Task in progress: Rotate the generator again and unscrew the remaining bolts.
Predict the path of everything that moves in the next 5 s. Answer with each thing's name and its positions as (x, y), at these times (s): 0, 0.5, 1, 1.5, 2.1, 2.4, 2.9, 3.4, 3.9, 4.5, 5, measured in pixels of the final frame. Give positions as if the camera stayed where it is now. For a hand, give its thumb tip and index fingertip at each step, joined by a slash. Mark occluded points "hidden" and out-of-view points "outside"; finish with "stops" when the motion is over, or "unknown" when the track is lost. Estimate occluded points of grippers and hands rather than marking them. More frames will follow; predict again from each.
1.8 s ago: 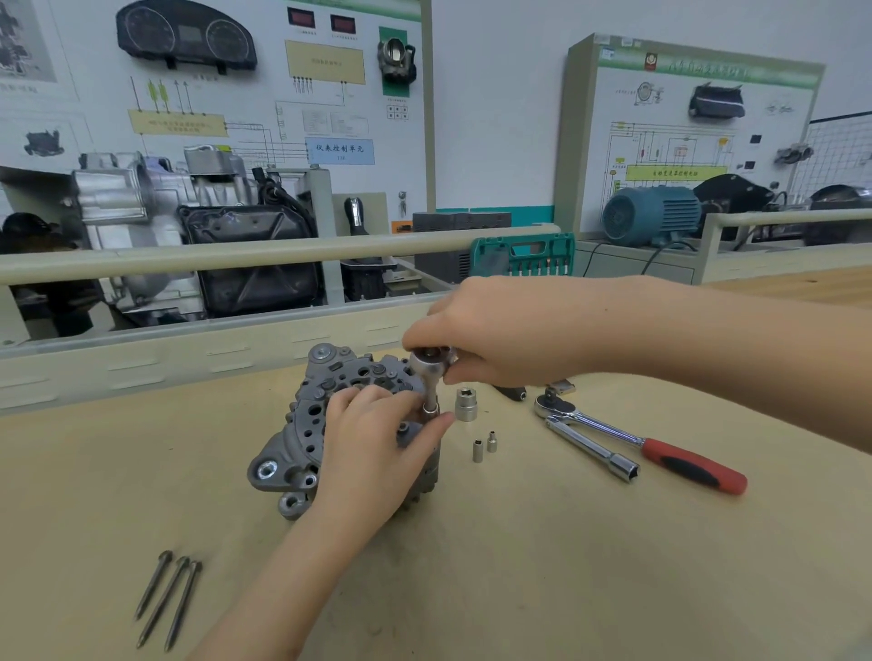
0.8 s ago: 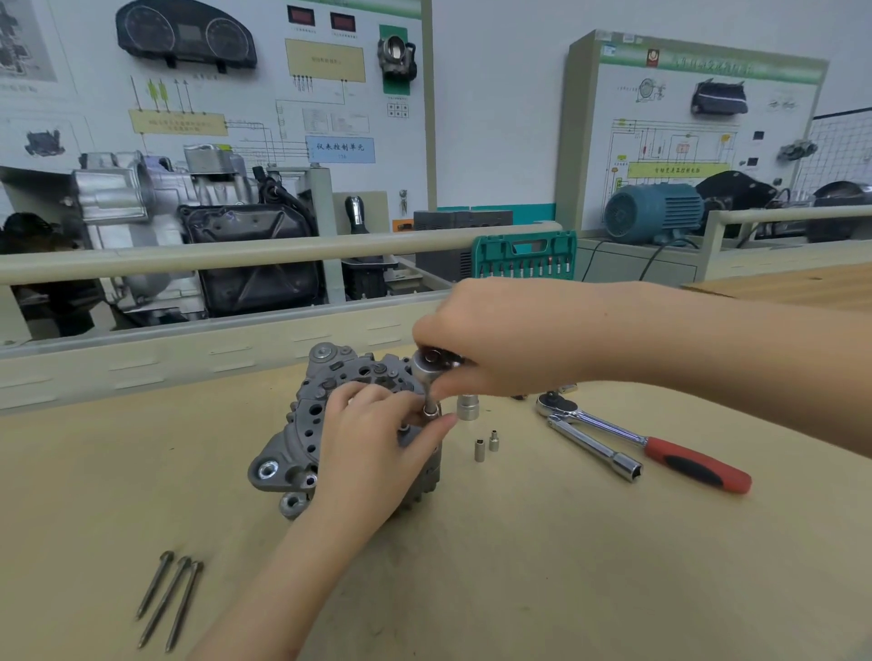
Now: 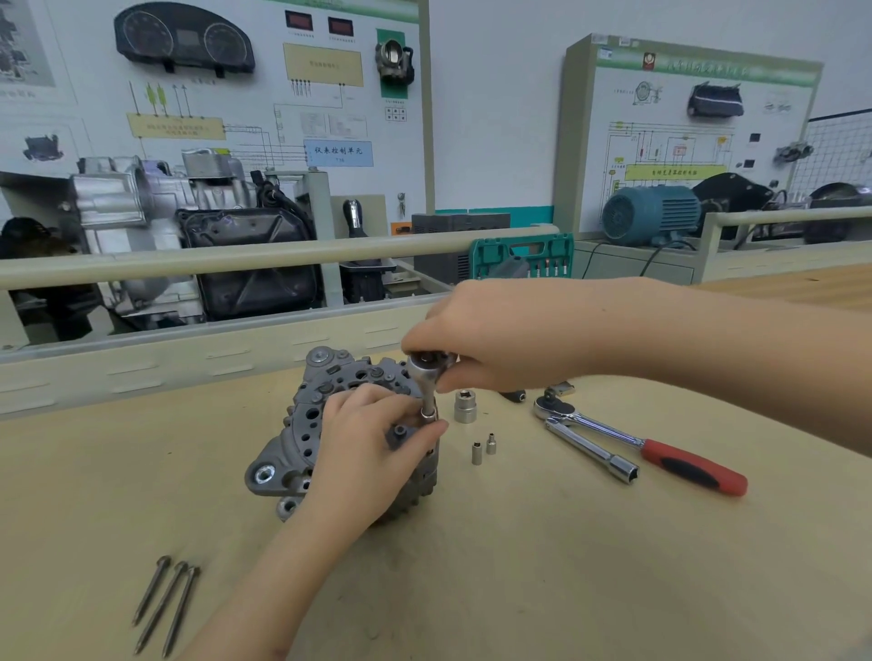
left hand: (445, 420)/(435, 415) (445, 421)/(428, 420) (444, 420)/(431, 417) (444, 422)/(429, 422) (445, 420)/(421, 431) (446, 423)/(430, 426) (448, 421)/(434, 424) (450, 425)/(425, 433) (451, 428)/(430, 428) (446, 418)/(431, 427) (443, 416)/(424, 433)

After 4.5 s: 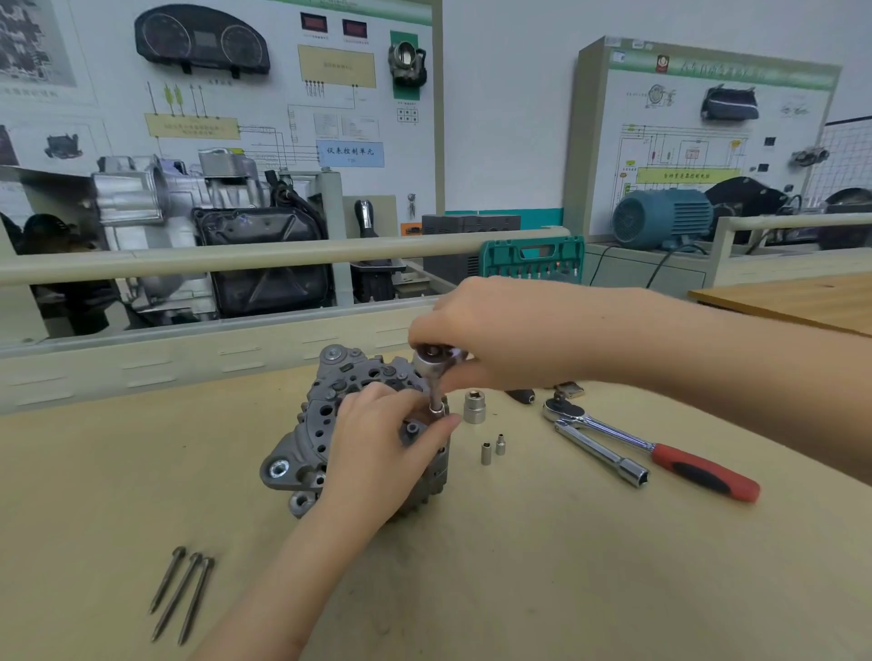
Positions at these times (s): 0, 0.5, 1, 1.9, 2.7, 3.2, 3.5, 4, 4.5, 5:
left hand: (458, 417)/(443, 427) (455, 415)/(436, 432) (457, 416)/(435, 432) (457, 420)/(433, 429) (460, 424)/(443, 426) (458, 418)/(429, 435) (462, 416)/(442, 429) (463, 417)/(441, 434) (450, 447)/(429, 440) (447, 443)/(433, 437)
right hand: (420, 378)/(431, 355) (418, 372)/(423, 353) (427, 369)/(438, 355) (418, 374)/(446, 349) (427, 369)/(444, 353) (412, 367)/(440, 349) (406, 369)/(449, 337) (423, 371)/(408, 350) (424, 373)/(365, 352) (426, 375)/(384, 348)

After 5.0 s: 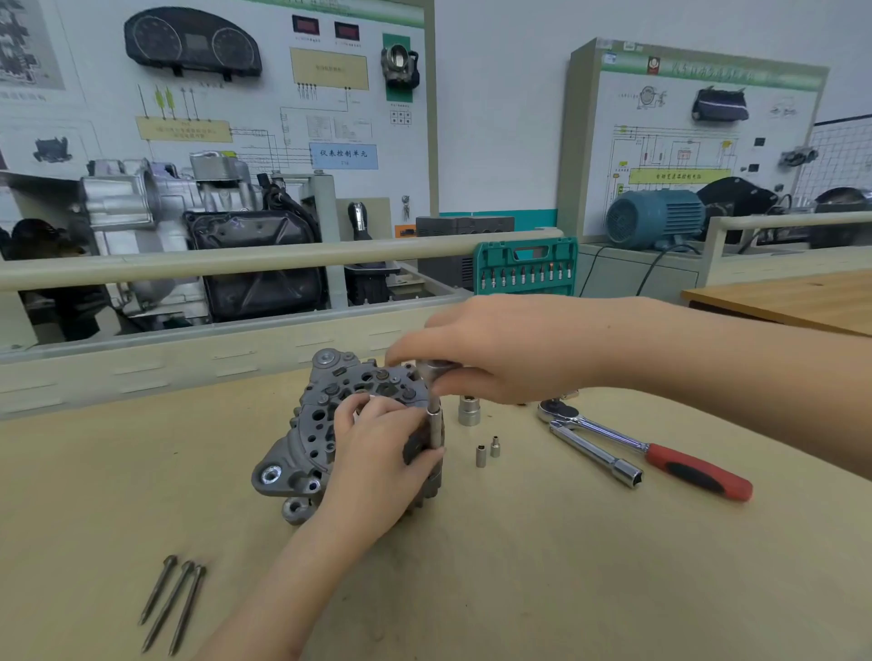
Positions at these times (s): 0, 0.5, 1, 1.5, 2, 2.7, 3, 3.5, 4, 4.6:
green-handled ratchet wrench with socket: (433, 371) (438, 362) (434, 363) (438, 358) (444, 351) (440, 361) (434, 362) (434, 361) (443, 363) (432, 365)
left hand: (441, 447)/(427, 441) (448, 430)/(429, 439) (451, 426)/(432, 432) (453, 420)/(437, 422) (452, 418)/(435, 414) (453, 419)/(445, 414) (452, 419)/(435, 421) (449, 418)/(444, 409) (444, 436)/(426, 437) (450, 429)/(435, 434)
right hand: (418, 380)/(376, 353) (416, 387)/(456, 359) (416, 385)/(439, 353) (410, 379)/(450, 345) (412, 373)/(459, 345) (409, 380)/(448, 357) (420, 386)/(420, 366) (417, 379)/(430, 359) (406, 383)/(443, 359) (416, 382)/(414, 361)

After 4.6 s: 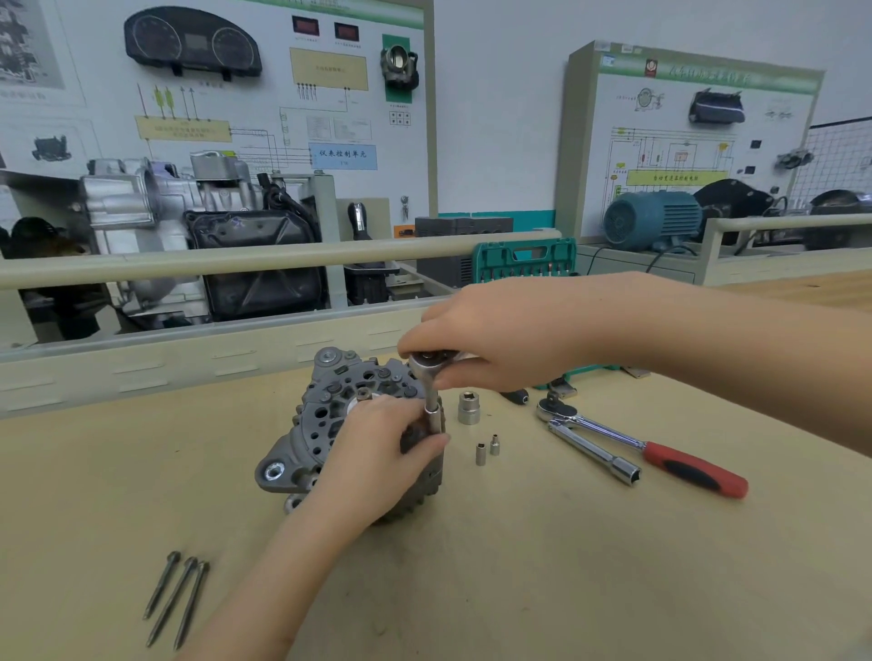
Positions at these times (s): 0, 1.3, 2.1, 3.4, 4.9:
left hand: (450, 426)/(435, 430) (456, 406)/(437, 413) (452, 413)/(437, 422) (460, 420)/(436, 416) (458, 427)/(430, 432)
right hand: (417, 379)/(415, 358) (400, 377)/(448, 342) (415, 376)/(420, 354) (409, 380)/(450, 356) (407, 381)/(453, 353)

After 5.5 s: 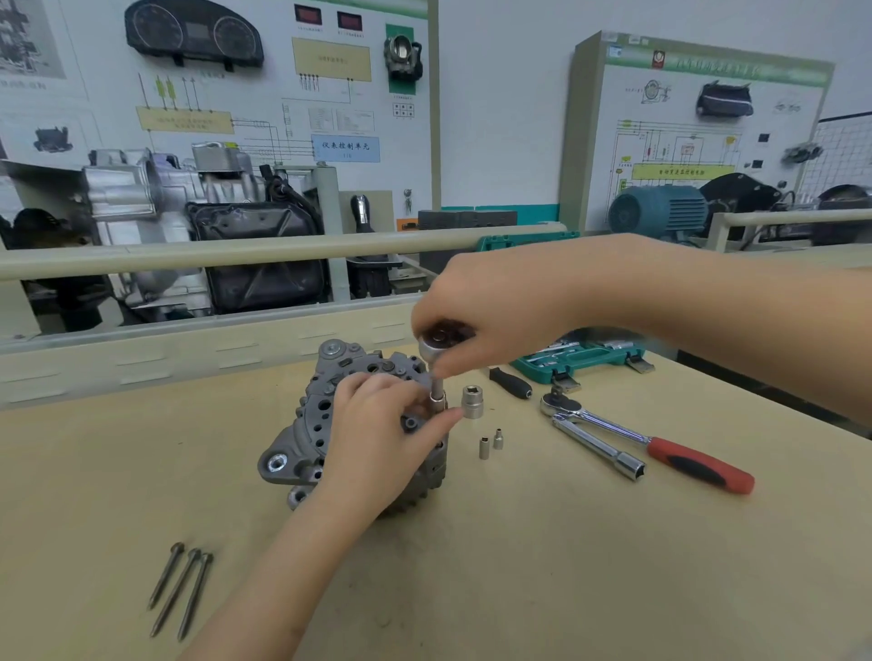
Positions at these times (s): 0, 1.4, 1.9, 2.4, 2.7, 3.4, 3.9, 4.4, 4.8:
green-handled ratchet wrench with socket: (443, 341) (527, 382) (531, 384) (441, 360) (439, 355) (448, 350) (454, 350) (451, 355) (525, 413)
right hand: (414, 366)/(446, 346) (397, 373)/(373, 332) (385, 390)/(366, 332) (409, 390)/(384, 359) (421, 394)/(438, 353) (437, 377)/(457, 351) (431, 369)/(461, 344) (433, 379)/(460, 354) (412, 383)/(456, 354)

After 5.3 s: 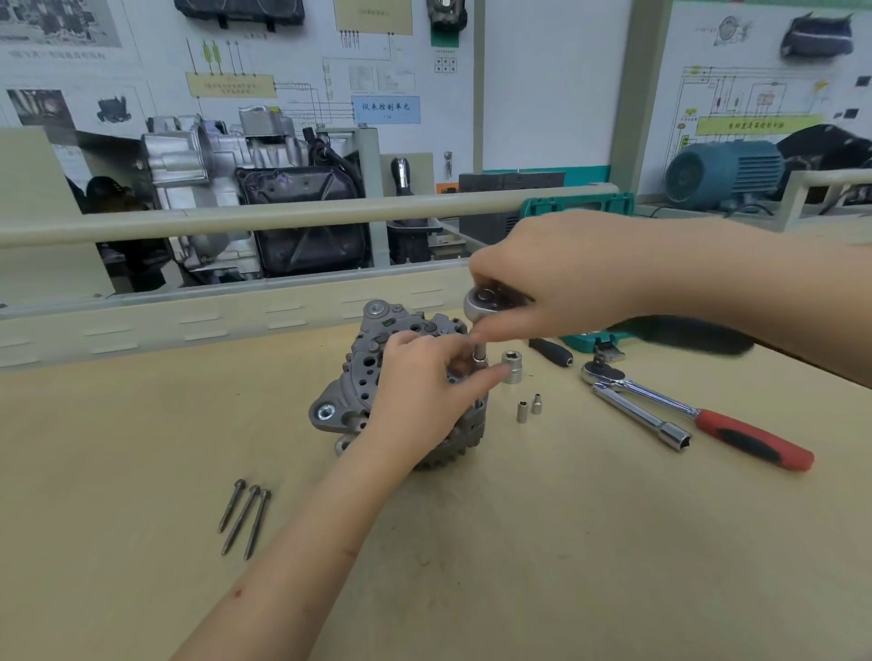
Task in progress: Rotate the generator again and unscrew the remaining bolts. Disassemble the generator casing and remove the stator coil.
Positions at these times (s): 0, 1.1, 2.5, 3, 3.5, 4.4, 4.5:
green-handled ratchet wrench with socket: (496, 301) (498, 295) (514, 444) (578, 417) (638, 445) stops
left hand: (517, 363)/(491, 377) (494, 381)/(483, 383) (217, 471)/(223, 464) (224, 456)/(218, 457) (365, 366)/(365, 365) (379, 409)/(377, 383) (372, 410)/(376, 383)
right hand: (458, 329)/(485, 299) (464, 328)/(493, 287) (493, 440)/(495, 449) (568, 390)/(574, 378) (447, 359)/(448, 344) (441, 441)/(463, 338) (442, 442)/(459, 345)

